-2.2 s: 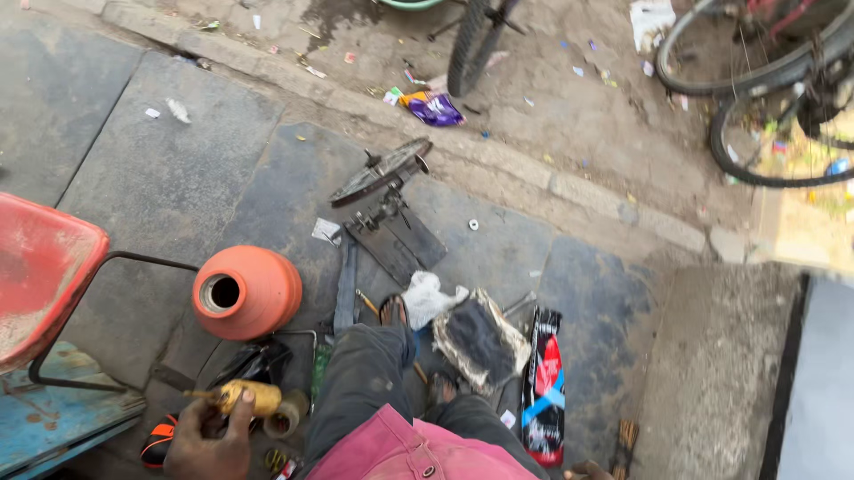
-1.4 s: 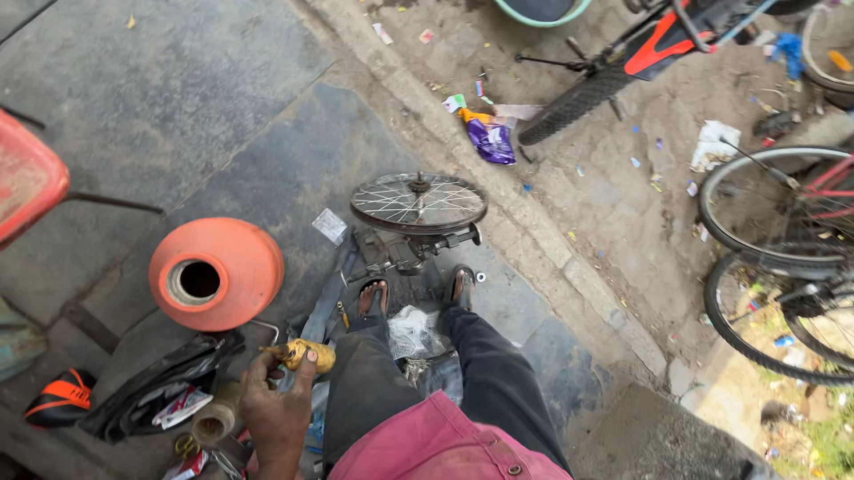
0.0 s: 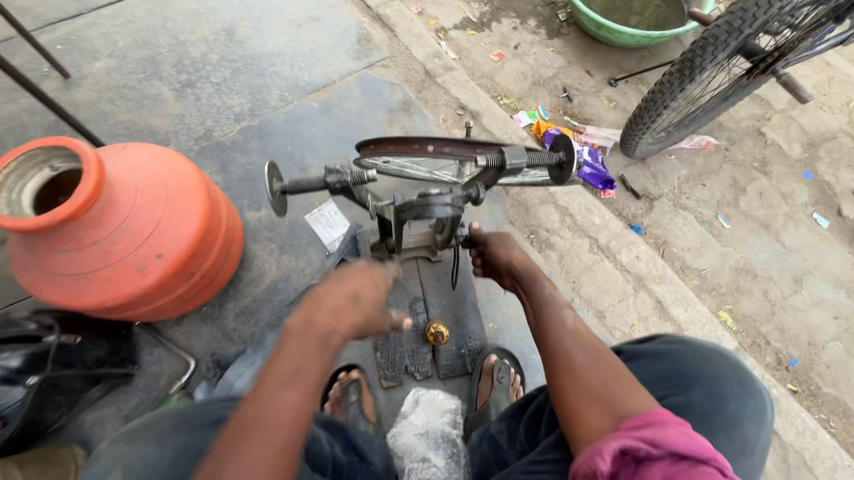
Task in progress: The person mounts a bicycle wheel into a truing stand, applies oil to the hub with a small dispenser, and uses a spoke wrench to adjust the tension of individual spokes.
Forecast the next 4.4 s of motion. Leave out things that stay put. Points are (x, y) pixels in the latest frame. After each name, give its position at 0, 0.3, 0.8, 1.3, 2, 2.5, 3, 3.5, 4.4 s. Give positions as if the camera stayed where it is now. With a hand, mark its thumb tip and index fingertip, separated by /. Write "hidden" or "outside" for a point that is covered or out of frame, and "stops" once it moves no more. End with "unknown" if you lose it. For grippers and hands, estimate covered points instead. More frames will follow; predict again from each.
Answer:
metal truing stand: (422, 233) (415, 224) (403, 201) (390, 208) (393, 241) (387, 241) (402, 245) (402, 240) (409, 236)
left hand: (407, 329)/(394, 277) (371, 206)/(350, 169) (377, 161)/(337, 175) (382, 167)/(339, 185) (386, 164)/(342, 186) (380, 181)/(338, 170) (378, 190)/(338, 175) (363, 176)/(336, 157) (267, 192)/(294, 231)
right hand: (473, 225)/(467, 250) (465, 226)/(462, 215) (464, 211)/(464, 227) (476, 225)/(474, 218) (453, 384)/(439, 345) (470, 302)/(481, 302) (469, 321)/(467, 313) (453, 222)/(453, 230) (556, 132)/(560, 159)

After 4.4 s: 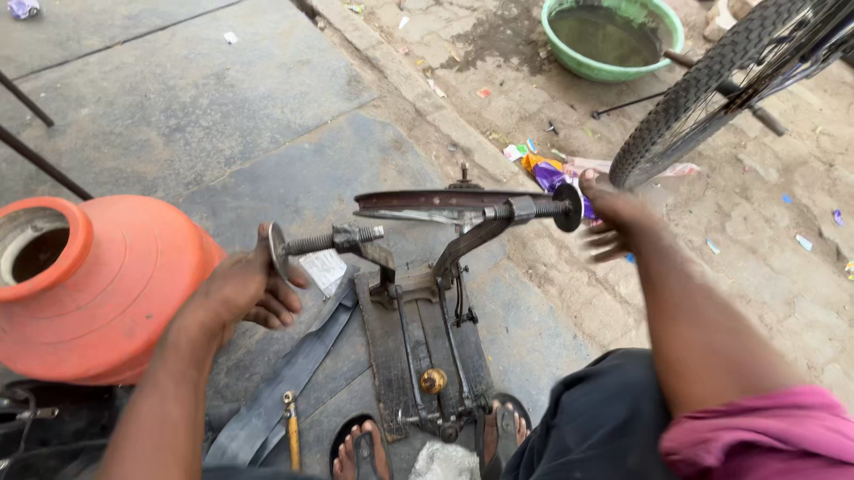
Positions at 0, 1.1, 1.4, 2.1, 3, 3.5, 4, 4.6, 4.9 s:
spoked bicycle wheel without tyre: (456, 205) (627, 88) (533, 171) (529, 242) (479, 276) (502, 281) (510, 288) (503, 301) (500, 300)
metal truing stand: (422, 291) (417, 316) stops
left hand: (268, 229)/(293, 270) (326, 138)/(334, 151) (388, 249)/(384, 254) (382, 259)/(383, 270) (398, 302)/(395, 296) (391, 281)/(399, 291) (381, 295)/(388, 300) (388, 292)/(395, 301) (392, 293)/(397, 303)
right hand: (587, 181)/(588, 208) (724, 14)/outside (559, 320)/(598, 280) outside/(637, 448) (482, 266)/(480, 268) (495, 249)/(496, 270) (492, 258)/(490, 276) (484, 262)/(489, 285) (486, 263)/(489, 285)

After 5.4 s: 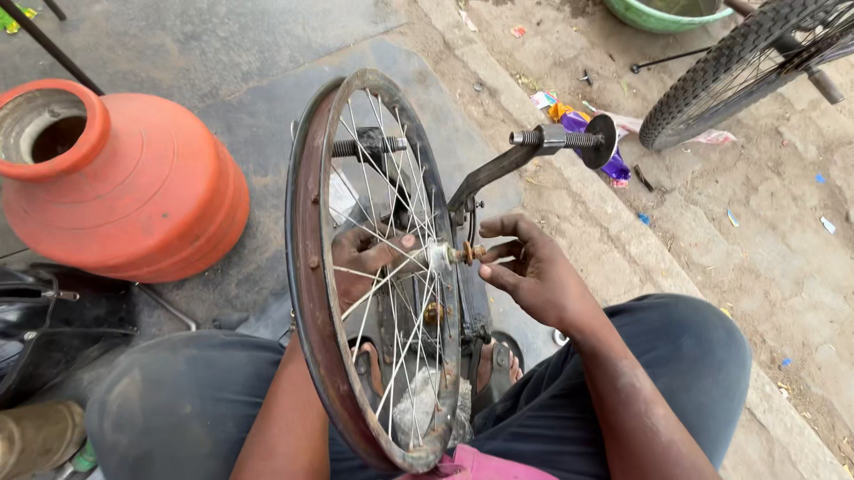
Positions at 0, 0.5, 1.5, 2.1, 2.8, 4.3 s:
small yellow oil bottle: (434, 313) (434, 313) hidden (530, 283) (721, 238) (554, 344)
spoked bicycle wheel without tyre: (384, 267) (389, 263) (357, 265) (410, 268) (401, 295) (394, 311)
left hand: (407, 238)/(401, 246) (410, 236)/(389, 228) (367, 218)/(389, 225) (417, 247)/(423, 246) (386, 248)/(423, 247) (402, 264)/(437, 269)
right hand: (477, 255)/(481, 221) (478, 287)/(488, 251) (431, 305)/(441, 295) (564, 259)/(541, 264) (741, 245)/(778, 171) (576, 337)/(643, 215)

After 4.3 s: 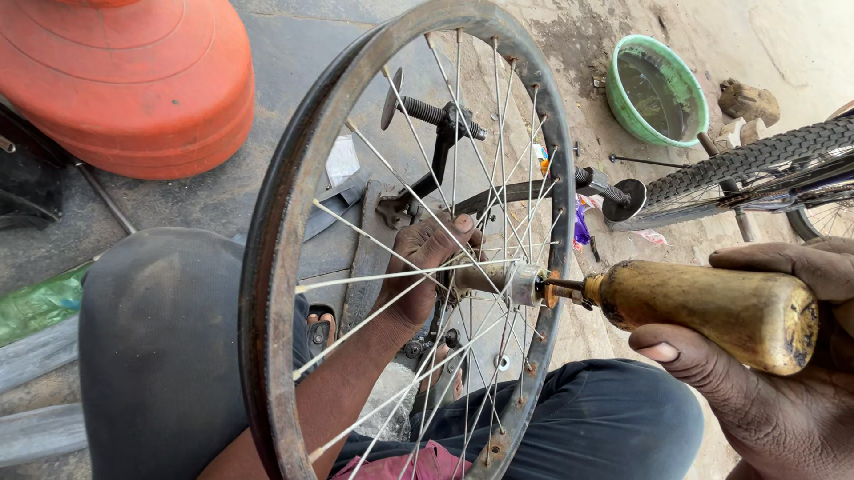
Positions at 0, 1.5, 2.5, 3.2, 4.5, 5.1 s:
small yellow oil bottle: (701, 309) (743, 347) outside (733, 348) (702, 333) (723, 338)
spoked bicycle wheel without tyre: (427, 267) (422, 272) (555, 294) (563, 318) (566, 328) (568, 325)
left hand: (462, 225)/(479, 245) (467, 230)/(478, 250) (575, 314)/(540, 244) (542, 341)/(572, 267) (546, 311)/(572, 274) (546, 317)/(572, 269)
right hand: (646, 331)/(734, 253) (676, 348)/(775, 304) outside (690, 359)/(753, 336) (666, 341)/(714, 330) (700, 337)/(724, 341)

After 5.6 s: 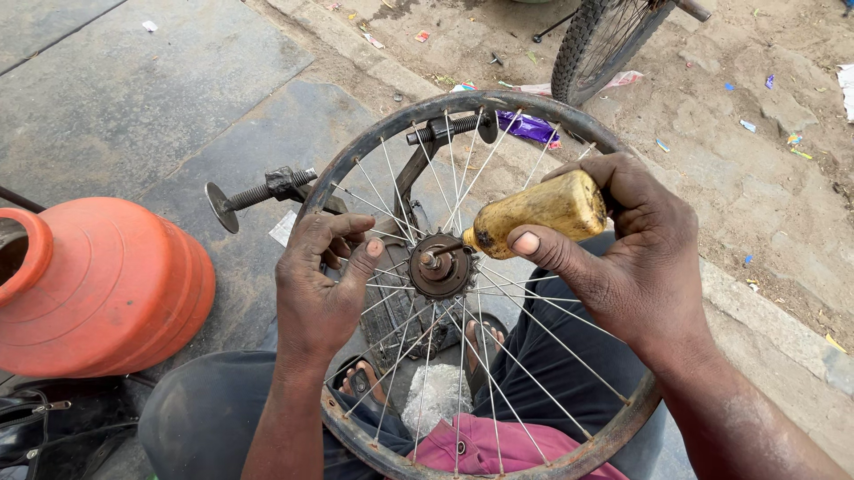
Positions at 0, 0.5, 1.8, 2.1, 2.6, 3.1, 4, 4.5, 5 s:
small yellow oil bottle: (536, 216) (538, 207) (836, 136) (717, 311) hidden hidden hidden hidden hidden
spoked bicycle wheel without tyre: (460, 280) (457, 280) (468, 275) (464, 274) (464, 277) (448, 275) (503, 260) (507, 257) (510, 256)
left hand: (383, 247)/(375, 226) (381, 251)/(372, 228) (430, 305)/(387, 225) (435, 331)/(389, 236) (436, 327)/(398, 227) (435, 321)/(364, 211) (450, 312)/(399, 217) (452, 312)/(395, 218) (357, 255)/(383, 220)
right hand: (518, 244)/(557, 185) (515, 227)/(561, 180) outside/(824, 156) (736, 284)/(708, 283) (693, 293)/(684, 302) (721, 220)/(715, 229) (699, 126)/(644, 147) (689, 121)/(638, 138) (688, 117)/(638, 137)

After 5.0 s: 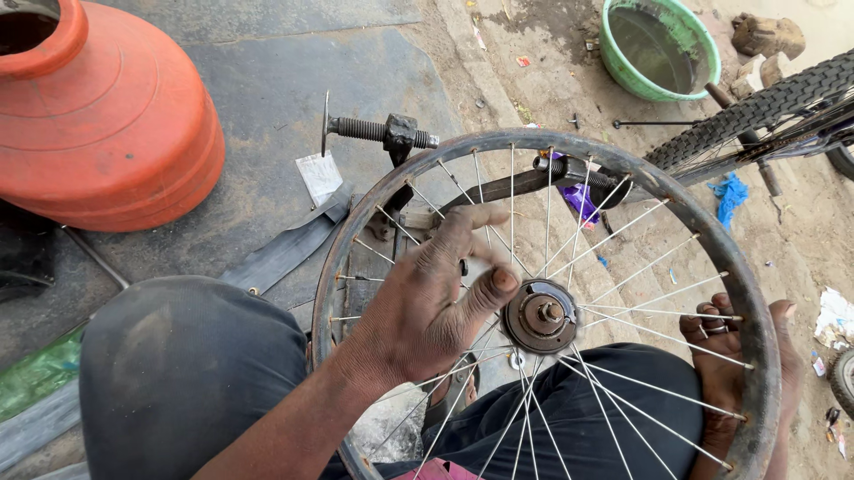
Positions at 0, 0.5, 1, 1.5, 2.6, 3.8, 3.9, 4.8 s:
left hand: (501, 264)/(498, 230) (507, 268)/(501, 231) (499, 245)/(499, 218) (487, 258)/(501, 227) (488, 257)/(497, 235) (493, 265)/(497, 263) (494, 254)/(489, 274) (509, 266)/(503, 246)
right hand: (804, 306)/(735, 290) (799, 303)/(732, 289) (802, 305)/(737, 297) (803, 304)/(740, 293) (799, 312)/(733, 300) (795, 316)/(737, 303) (794, 317)/(735, 299) (790, 314)/(727, 307)

